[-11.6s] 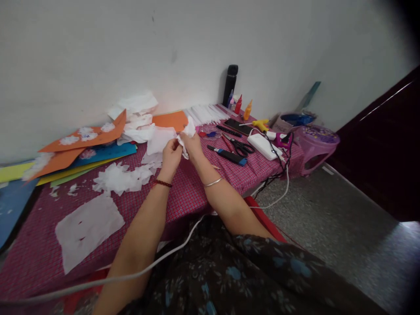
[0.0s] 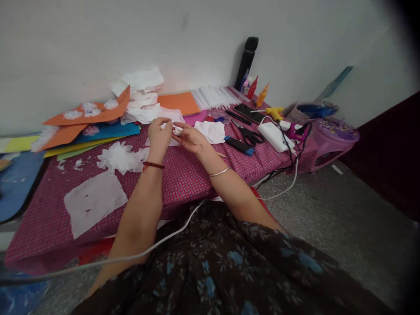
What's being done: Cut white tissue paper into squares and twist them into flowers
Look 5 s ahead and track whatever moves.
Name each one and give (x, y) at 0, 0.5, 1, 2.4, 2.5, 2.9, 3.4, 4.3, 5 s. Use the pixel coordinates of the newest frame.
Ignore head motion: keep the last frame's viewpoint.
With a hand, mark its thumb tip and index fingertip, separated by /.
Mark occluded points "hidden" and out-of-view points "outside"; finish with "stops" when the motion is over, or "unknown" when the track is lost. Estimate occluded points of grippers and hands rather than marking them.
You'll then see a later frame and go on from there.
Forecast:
crinkled white tissue sheet: (175, 129) (177, 128) (177, 127) (173, 122) (172, 120) (175, 124) (174, 128) (179, 132) (168, 125)
left hand: (170, 123)/(171, 122) (177, 131)/(176, 129) (180, 132)/(176, 123) (165, 122)/(168, 125) (169, 123)/(168, 124) (166, 118)/(170, 124) (169, 124)/(168, 125) (177, 120)/(172, 125) (148, 114)/(151, 120)
right hand: (177, 134)/(175, 123) (180, 124)/(181, 123) (179, 121)/(179, 122) (177, 128)/(181, 128) (175, 125)/(178, 125) (178, 119)/(182, 123) (178, 136)/(182, 135) (183, 119)/(184, 123) (184, 118)/(186, 123)

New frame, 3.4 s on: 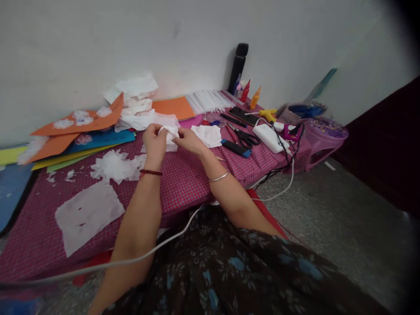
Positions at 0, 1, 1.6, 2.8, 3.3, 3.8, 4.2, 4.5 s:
crinkled white tissue sheet: (170, 134) (175, 138) (164, 131) (180, 135) (175, 136) (175, 150) (164, 141) (155, 137)
left hand: (165, 131)/(164, 131) (173, 126)/(168, 131) (142, 121)/(146, 127) (172, 128)/(170, 127) (142, 120)/(147, 126) (176, 127)/(171, 137) (148, 120)/(148, 135) (124, 118)/(126, 134)
right hand: (174, 142)/(179, 141) (179, 125)/(180, 129) (180, 124)/(182, 129) (193, 115)/(193, 123) (191, 116)/(190, 124) (171, 126)/(178, 136) (165, 139)/(180, 142) (177, 126)/(178, 132)

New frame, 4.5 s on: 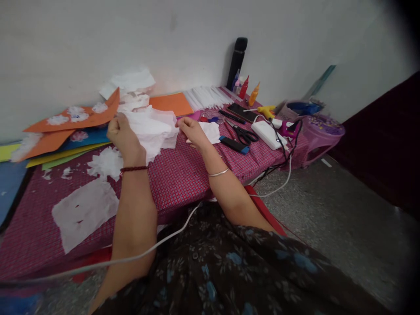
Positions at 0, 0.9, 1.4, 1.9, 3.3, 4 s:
crinkled white tissue sheet: (153, 133) (155, 133) (158, 133) (155, 133) (158, 132) (167, 136)
left hand: (121, 113)/(123, 129) (129, 112)/(128, 129) (132, 113)/(135, 129) (124, 115)/(127, 121) (116, 115)/(124, 127) (164, 122)/(161, 127)

